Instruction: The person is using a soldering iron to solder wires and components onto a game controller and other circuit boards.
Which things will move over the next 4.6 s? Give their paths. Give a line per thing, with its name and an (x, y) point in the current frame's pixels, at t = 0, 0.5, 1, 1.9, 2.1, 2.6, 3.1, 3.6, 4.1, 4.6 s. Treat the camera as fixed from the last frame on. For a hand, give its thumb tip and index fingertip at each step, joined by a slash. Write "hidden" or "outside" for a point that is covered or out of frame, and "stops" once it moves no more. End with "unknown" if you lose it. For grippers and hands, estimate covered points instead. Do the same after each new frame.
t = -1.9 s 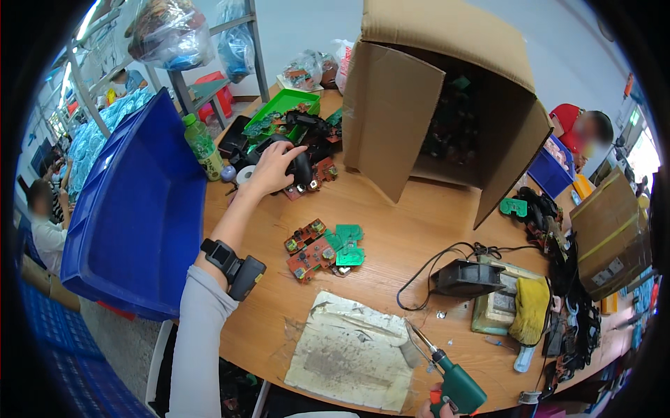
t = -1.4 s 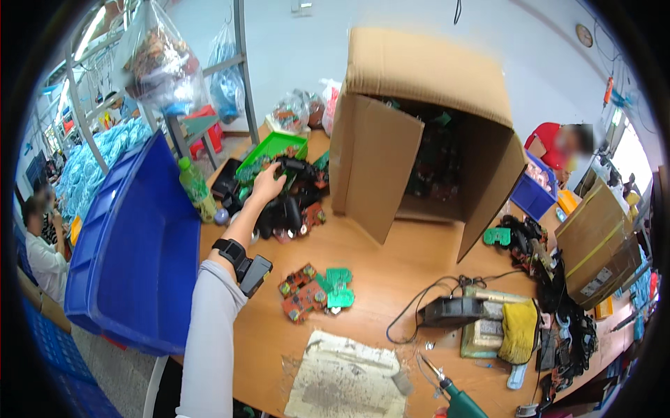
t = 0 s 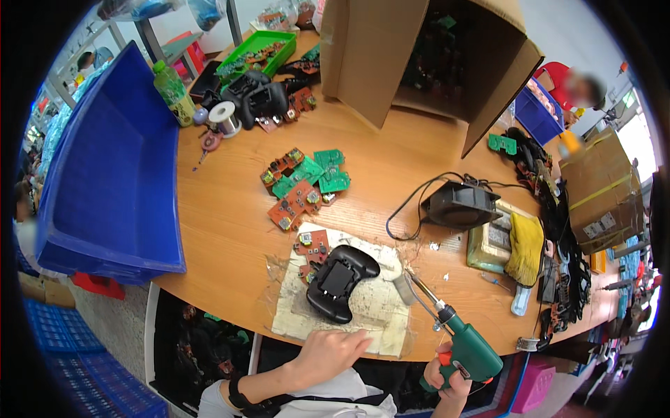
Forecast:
green soldering gun: (469, 349) (471, 334) (482, 342) (481, 333) (484, 334) (479, 343) (481, 338) (481, 344) (417, 344) (426, 339)
black controller shell with wired circuit board: (339, 280) (374, 295) (385, 302) (222, 184) (221, 196) stops
black controller shell with wired circuit board: (264, 102) (264, 102) (264, 102) (264, 102) (264, 102) (277, 94) (281, 156) (346, 307) (345, 307) hidden
left hand: (356, 336)/(351, 328) (349, 334)/(367, 324) (359, 327)/(372, 303) (204, 207)/(210, 189) (220, 163)/(226, 137) (279, 98)/(285, 72) (262, 114)/(291, 96) (338, 300)/(315, 259) (323, 309)/(318, 284) unknown
right hand: (456, 376)/(440, 345) (459, 367)/(439, 334) (472, 370)/(453, 340) (475, 357)/(457, 332) (474, 358)/(458, 333) (462, 362)/(453, 340) (464, 360)/(452, 335) (479, 373)/(456, 341) (434, 386)/(419, 350) (439, 385)/(426, 344)

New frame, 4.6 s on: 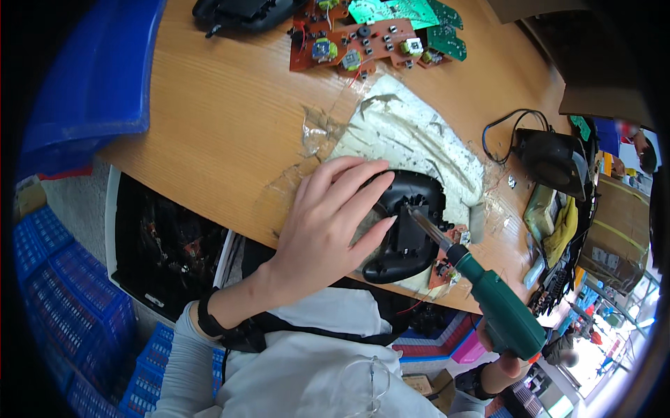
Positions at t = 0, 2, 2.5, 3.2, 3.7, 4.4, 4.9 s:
green soldering gun: (500, 308) (509, 307) (525, 316) (504, 305) (501, 309) (497, 310) (492, 308)
right hand: (516, 380)/(484, 305) (520, 377)/(493, 289) (537, 373)/(510, 301) (520, 343)/(476, 303) (512, 353)/(471, 300) (509, 356)/(463, 303) (505, 357)/(461, 295)

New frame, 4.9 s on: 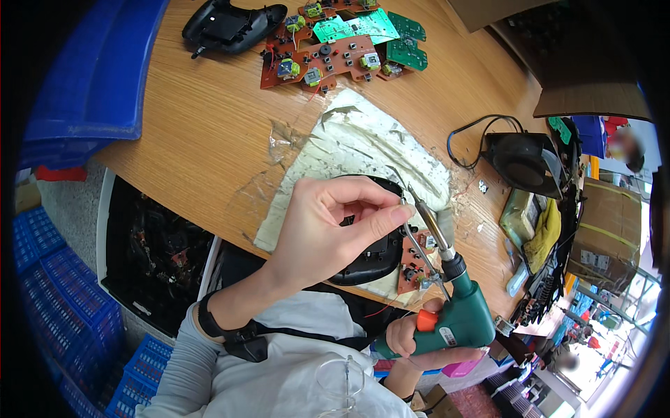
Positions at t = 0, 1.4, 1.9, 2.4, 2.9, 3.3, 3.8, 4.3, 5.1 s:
left hand: (395, 219)/(395, 214) (392, 219)/(396, 205) (389, 222)/(393, 200) (389, 217)/(395, 201) (395, 215)/(399, 201) (376, 226)/(376, 199) (347, 237)/(348, 178) (348, 236)/(353, 176) outside/(427, 402)
right hand: (482, 362)/(429, 299) (484, 357)/(427, 306) (489, 350)/(430, 305) (487, 350)/(430, 298) (486, 350)/(427, 301) (492, 357)/(434, 299) (488, 376)/(448, 305) (484, 378)/(458, 304) (485, 388)/(458, 305)

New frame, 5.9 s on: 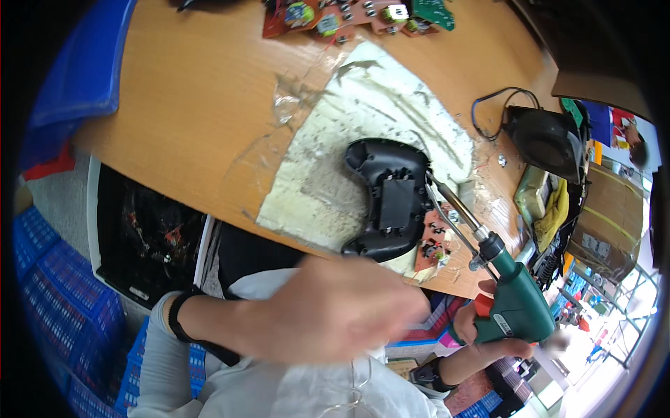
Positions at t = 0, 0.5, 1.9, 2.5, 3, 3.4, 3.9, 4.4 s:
green soldering gun: (516, 298) (493, 295) (486, 294) (480, 288) (479, 287) (484, 289) (482, 285) (475, 281)
left hand: (408, 323)/(414, 306) (438, 225)/(437, 202) (440, 209)/(438, 195) (429, 195)/(433, 187) (426, 193)/(431, 183) (439, 207)/(443, 198) (453, 244)/(454, 236) (449, 246)/(454, 233)
right hand: (529, 359)/(485, 278) (511, 336)/(458, 292) (501, 337)/(444, 285) (498, 327)/(446, 284) (496, 322)/(442, 280) (499, 328)/(447, 280) (499, 323)/(442, 279) (496, 313)/(426, 286)

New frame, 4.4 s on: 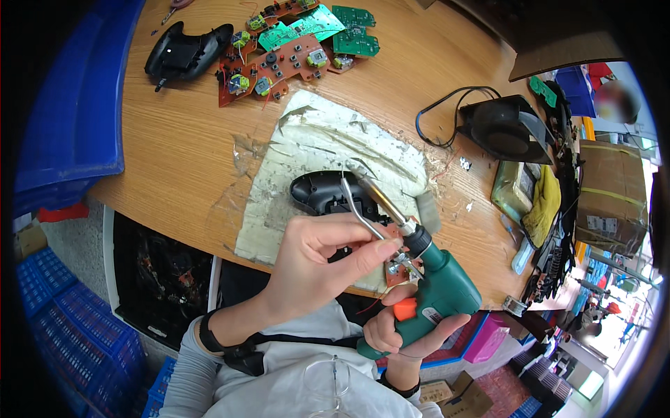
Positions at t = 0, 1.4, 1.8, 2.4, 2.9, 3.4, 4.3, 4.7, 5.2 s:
green soldering gun: (442, 286) (453, 293) (450, 300) (444, 305) (448, 304) (458, 303) (457, 300) (483, 303) (479, 302)
black controller shell with wired circuit board: (335, 207) (335, 207) (335, 207) (335, 207) (335, 207) (342, 223) (346, 215) stops
left hand: (386, 254)/(393, 241) (341, 215)/(350, 202) (333, 212)/(342, 195) (330, 206)/(339, 191) (332, 207)/(342, 192) (323, 247)/(315, 190) unknown
right hand: (474, 316)/(387, 297) (486, 335)/(398, 297) (479, 347)/(395, 297) (467, 354)/(391, 296) (471, 353)/(396, 296) (474, 362)/(434, 288) (464, 359)/(439, 295) (495, 360)/(444, 292) (504, 341)/(431, 300)

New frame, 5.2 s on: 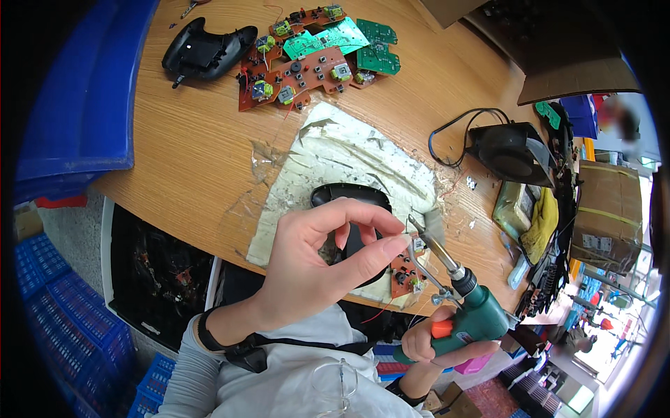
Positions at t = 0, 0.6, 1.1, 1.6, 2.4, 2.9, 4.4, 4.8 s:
green soldering gun: (478, 313) (469, 310) (426, 286) (394, 244) (420, 257) (430, 261) (413, 266) (380, 242)
left hand: (382, 252)/(389, 232) (386, 243)/(388, 228) (414, 361)/(434, 282) (405, 288)/(406, 254) (423, 304)/(415, 260) unknown
right hand: (500, 351)/(435, 311) (494, 348)/(424, 310) (376, 316)/(442, 272) (460, 283)/(465, 267) (461, 259)/(466, 250) (458, 260)/(469, 251) (463, 259)/(465, 256) (455, 261)/(461, 244)

